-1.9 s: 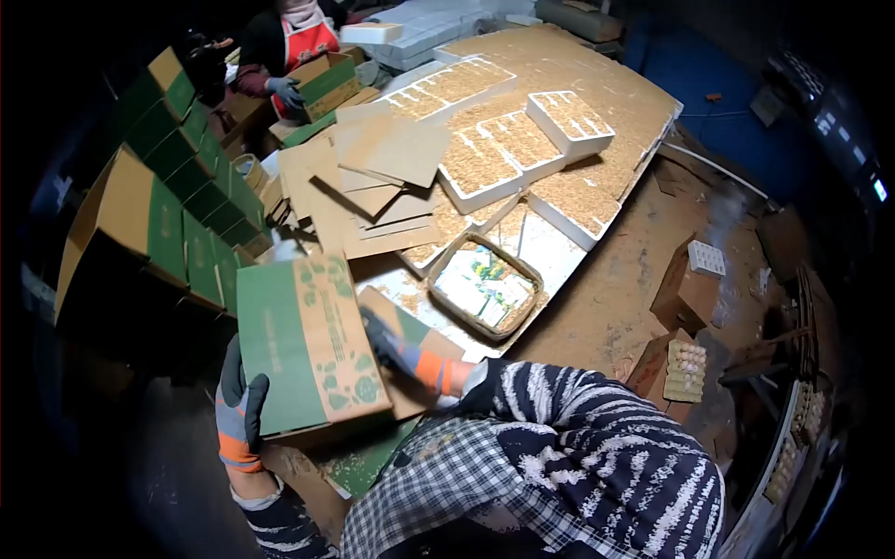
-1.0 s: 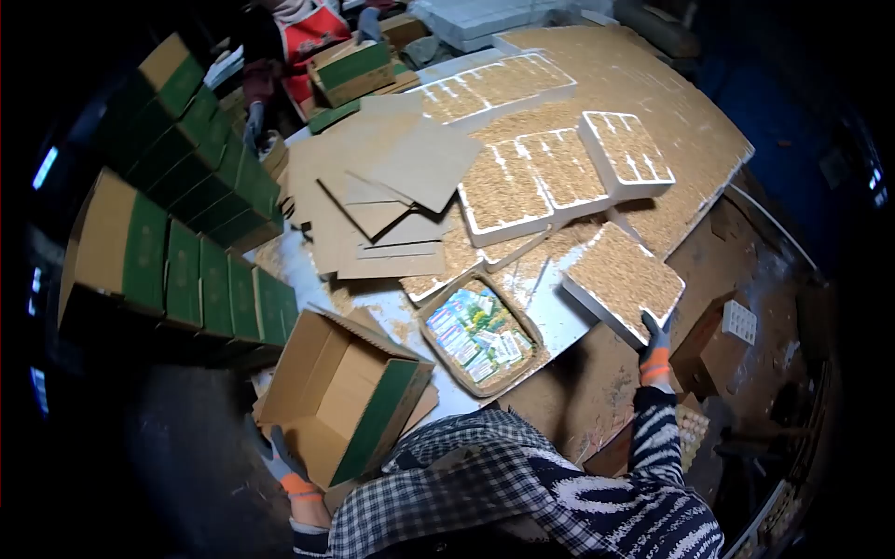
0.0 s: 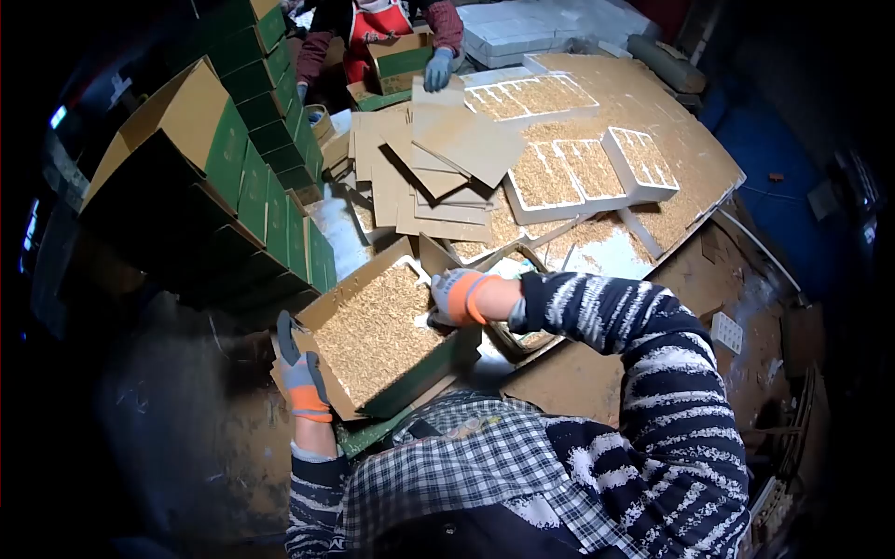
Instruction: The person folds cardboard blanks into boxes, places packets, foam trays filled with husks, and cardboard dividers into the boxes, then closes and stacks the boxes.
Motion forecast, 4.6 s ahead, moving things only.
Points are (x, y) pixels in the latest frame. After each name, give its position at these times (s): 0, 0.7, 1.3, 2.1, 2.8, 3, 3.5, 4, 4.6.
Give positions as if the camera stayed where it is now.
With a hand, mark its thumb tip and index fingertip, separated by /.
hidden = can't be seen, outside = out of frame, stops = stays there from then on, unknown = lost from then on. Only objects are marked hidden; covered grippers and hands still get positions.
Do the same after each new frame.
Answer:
green and brown cardboard box: (385, 342) (413, 304) (413, 304) (375, 315) (389, 318) (352, 168) (161, 92) (151, 110) (151, 110)
green and brown cardboard box: (366, 430) (366, 430) (366, 430) (366, 430) (366, 430) (366, 430) (366, 430) (366, 430) (391, 350)
foam tray of husks: (375, 333) (417, 291) (417, 291) hidden hidden hidden hidden hidden hidden
cardboard divider sheet: hidden (449, 135) (423, 132) (359, 302) (360, 309) (325, 175) hidden hidden hidden
small printed packet: hidden hidden (511, 303) (379, 316) (384, 341) (348, 224) hidden hidden hidden
left hand: (315, 355)/(289, 313) (403, 204)/(395, 164) (400, 137)/(390, 118) (380, 366)/(387, 339) (322, 345)/(335, 332) (219, 280)/(196, 243) (117, 223)/(117, 211) (272, 315)/(248, 298) (307, 341)/(296, 331)
right hand: (435, 318)/(438, 291) (511, 321)/(504, 313) (511, 310)/(506, 304) (414, 315)/(390, 316) (418, 285)/(420, 243) (431, 158)/(426, 134) (271, 42)/(240, 43) (356, 306)/(339, 277) (372, 291)/(351, 240)

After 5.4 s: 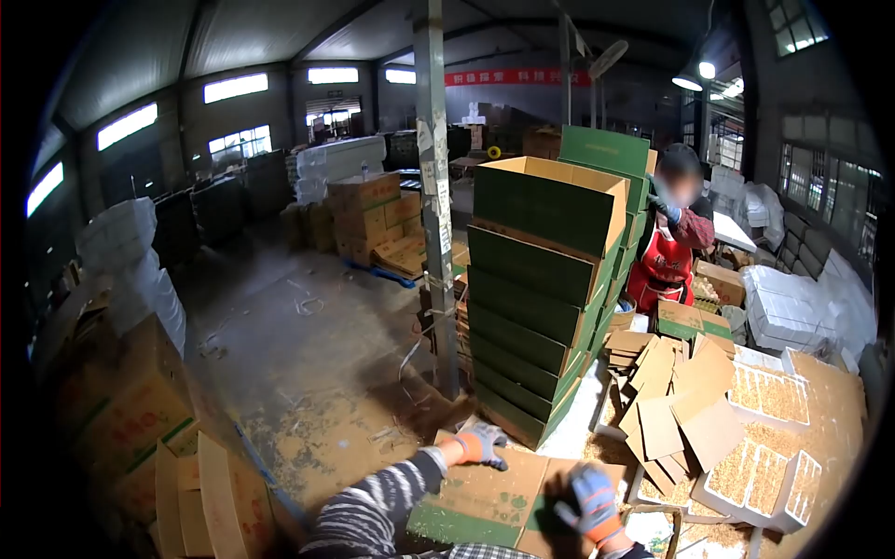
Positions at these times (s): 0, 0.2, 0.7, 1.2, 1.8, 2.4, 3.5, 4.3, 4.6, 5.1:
green and brown cardboard box: (510, 503) (524, 493) (543, 484) (557, 481) (564, 476) (594, 483) (543, 524) (597, 515) stops
foam tray of husks: (727, 472) (727, 472) (727, 472) (727, 472) (727, 472) (747, 461) (626, 470) (620, 501) stops
cardboard divider sheet: (713, 430) (713, 430) (713, 430) (713, 430) (713, 430) (713, 430) (713, 430) (713, 430) (697, 472) (707, 440)
left hand: (506, 469)/(502, 442) (529, 458)/(528, 431) (544, 419)/(540, 412) (527, 449)/(540, 439) (556, 514)/(573, 495) (569, 450)/(576, 439) (538, 441)/(542, 428) (590, 446)/(604, 411) (678, 487)/(702, 457) (694, 438)/(714, 433)
right hand: (558, 512)/(570, 480) (590, 467)/(610, 432) (591, 503)/(589, 504) (561, 513)/(559, 476) (574, 535)/(560, 532) (736, 465)/(744, 496) (658, 462)/(678, 435) (640, 540)/(653, 522) (626, 552)/(625, 546) (634, 548)/(634, 544)

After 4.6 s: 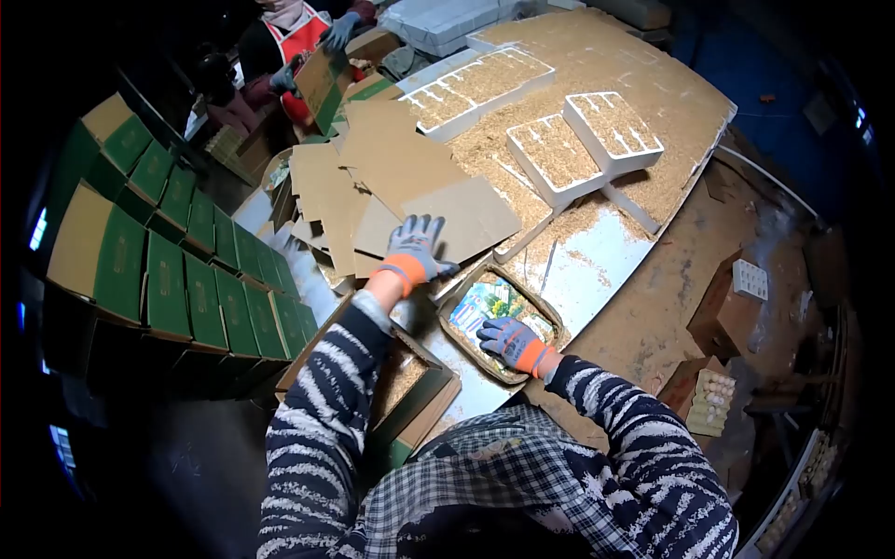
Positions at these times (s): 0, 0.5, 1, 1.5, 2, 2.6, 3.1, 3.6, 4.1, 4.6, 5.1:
green and brown cardboard box: (408, 391) (408, 391) (353, 390) (370, 388) (295, 305) hidden (70, 235) stops
stack of flat box blanks: (427, 423) (427, 423) (427, 423) (427, 423) (427, 423) (427, 423) (427, 423) (383, 405) (402, 407) (427, 405) (452, 425)
woven basket of packets: (499, 321) (499, 321) (499, 321) (499, 321) (499, 321) (499, 321) (499, 321) (515, 318) (598, 265) (609, 250) (609, 250)
cardboard divider sheet: (461, 219) (424, 197) (337, 391) (376, 384) (320, 309) hidden hidden hidden hidden hidden hidden
small printed packet: hidden (487, 334) (334, 395) (395, 385) hidden hidden hidden hidden hidden hidden hidden
left hand: (447, 268)/(436, 218) (382, 236)/(398, 206) (364, 450)/(367, 430) (334, 413)/(319, 400) (199, 414)/(196, 369) (80, 351)/(78, 340) (252, 444)/(249, 439) (337, 428)/(307, 417) (350, 441)/(322, 427) (371, 458)/(351, 449) (380, 447)/(359, 436)
right hand: (492, 349)/(484, 344) (490, 344)/(487, 338) (365, 397)/(349, 391) (395, 348)/(394, 318) (341, 289)/(343, 240) (85, 161)/(84, 169) (294, 289)/(277, 253) (513, 373)/(493, 354) (585, 308)/(573, 286) (481, 369)/(476, 326) (531, 396)/(532, 367)

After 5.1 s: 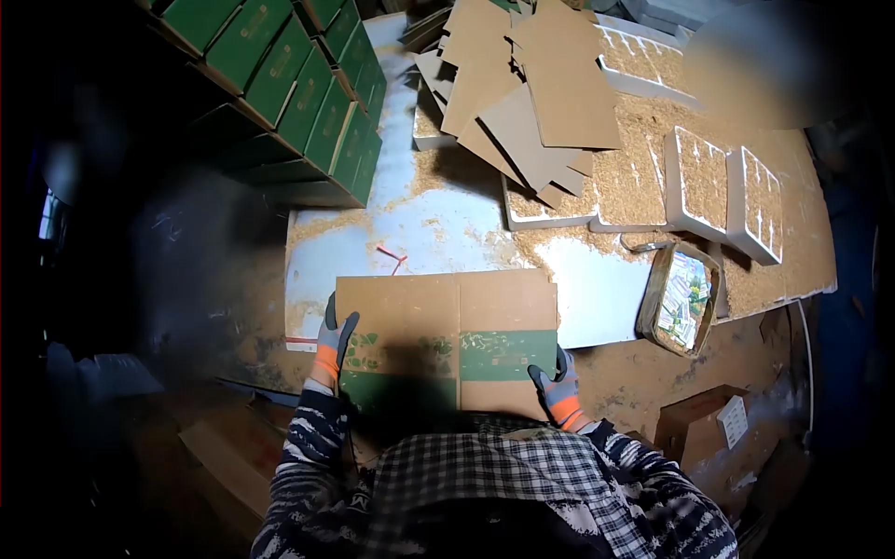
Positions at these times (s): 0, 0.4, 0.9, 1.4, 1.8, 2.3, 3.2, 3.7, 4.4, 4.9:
green and brown cardboard box: hidden (507, 306) (517, 320) (553, 287) (556, 287) (572, 253) (509, 305) (491, 304) (499, 309) (523, 318)
stack of flat box blanks: (447, 347) (507, 323) (644, 306) hidden hidden hidden hidden hidden hidden hidden
foam tray of husks: (628, 182) (628, 182) (628, 182) (628, 182) (628, 182) (630, 180) (633, 178) (633, 175) (715, 169) (676, 285)
left hand: (360, 318)/(346, 294) (439, 268)/(417, 233) (491, 291)/(482, 255) (477, 247)/(477, 204) (516, 297)/(543, 281) (416, 274)/(421, 225) (474, 354)/(489, 327) (410, 310)/(394, 270) (412, 308)/(414, 263) (497, 249)/(494, 219)
right hand: (531, 369)/(551, 344) (582, 311)/(610, 272) (573, 325)/(591, 281) (647, 377)/(648, 365) (586, 364)/(578, 320) (632, 295)/(630, 260) (621, 197)/(642, 224) (628, 198)/(654, 228) (748, 199)/(757, 205) (756, 274)/(747, 233)

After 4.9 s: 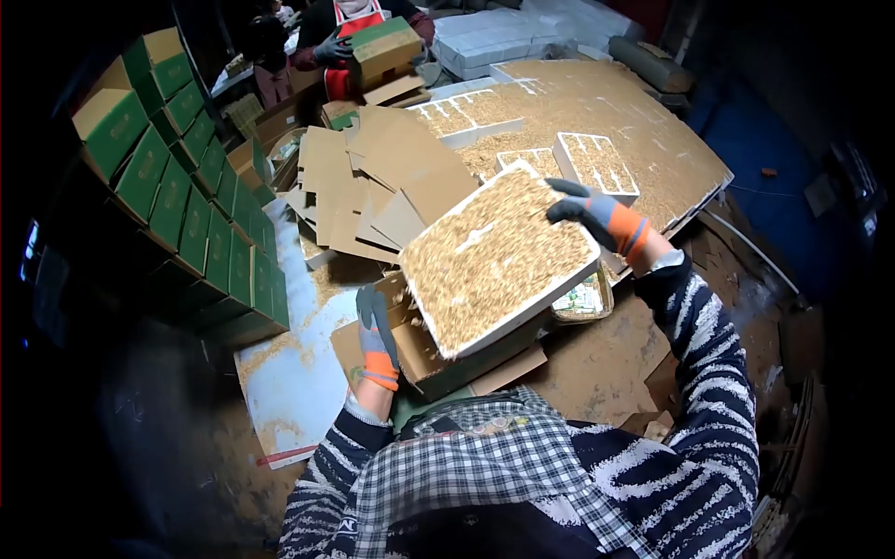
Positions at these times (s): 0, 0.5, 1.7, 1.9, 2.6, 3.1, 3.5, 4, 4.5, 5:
green and brown cardboard box: (434, 356) (443, 324) (452, 337) (452, 337) (452, 337) (444, 339) (279, 366) (258, 361) stops
green and brown cardboard box: (496, 375) (496, 375) (496, 375) (496, 375) (496, 375) (496, 375) (496, 375) (354, 355) (386, 315) (444, 280)
foam tray of husks: (496, 259) (440, 324) (453, 333) (453, 333) hidden hidden hidden hidden hidden hidden
cardboard divider sheet: (406, 154) (406, 154) (419, 165) (437, 151) (437, 348) (444, 341) (276, 374) (251, 375) stops
small printed packet: hidden hidden (566, 268) (587, 233) (469, 333) (455, 331) (292, 355) (256, 352) stops
left hand: (381, 310)/(372, 291) (379, 336)/(366, 292) (391, 164)/(382, 158) (397, 185)/(400, 170) (380, 359)/(381, 331) (407, 362)/(383, 355) (262, 458)/(252, 448) (371, 377)/(352, 354) (385, 331)/(366, 309) (338, 270)/(334, 258)
right hand: (552, 210)/(540, 191) (494, 304)/(491, 296) (565, 268)/(560, 254) (586, 237)/(587, 220) (524, 286)/(502, 253) (482, 334)/(488, 288) (314, 345)/(327, 308) (412, 382)/(393, 351) (444, 288)/(440, 250) (453, 348)/(442, 334)

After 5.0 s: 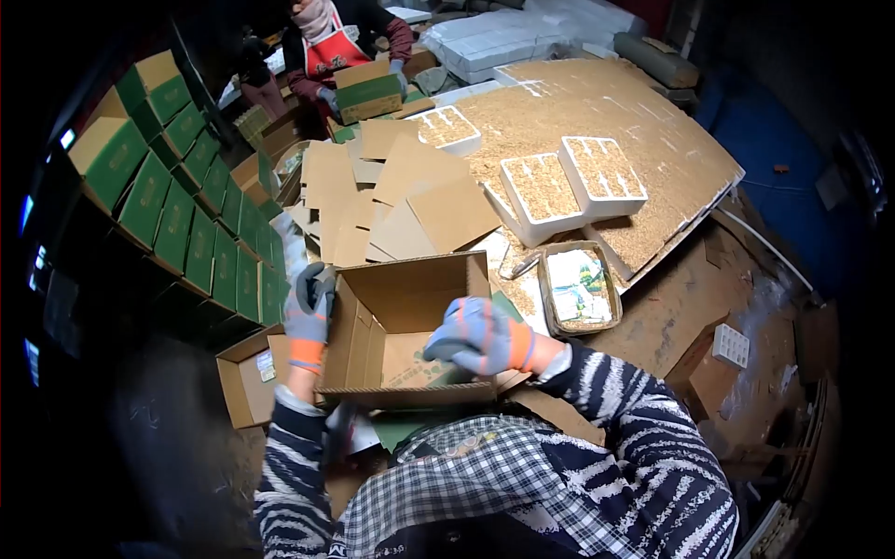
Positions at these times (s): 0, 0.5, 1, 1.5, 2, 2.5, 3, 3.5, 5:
green and brown cardboard box: (408, 328) (429, 334) (414, 326) (433, 327) (424, 332) (419, 363) (435, 338) (435, 338) (419, 345)
foam tray of husks: (603, 173) (603, 173) (603, 173) (602, 173) (518, 219) (405, 331) (434, 340) (434, 340) hidden
cardboard divider sheet: (413, 170) (413, 170) (413, 170) (413, 170) (413, 170) (413, 170) (413, 170) (418, 178) (423, 337)
small printed packet: hidden hidden hidden hidden hidden hidden hidden (568, 305) (445, 362)
left hand: (337, 291)/(333, 279) (357, 327)/(368, 312) (405, 353)/(403, 310) (406, 372)/(412, 351) (360, 333)/(343, 315) (356, 363)/(330, 331) (348, 344)/(327, 316) (430, 213)/(419, 184) (406, 372)/(381, 360)
right hand: (448, 369)/(438, 355) (453, 370)/(427, 344) (475, 361)/(464, 363) (605, 192)/(613, 207) (587, 220)/(577, 195) (443, 306)/(443, 269) (539, 282)/(542, 266) (567, 302)/(563, 298) (460, 338)/(457, 298)

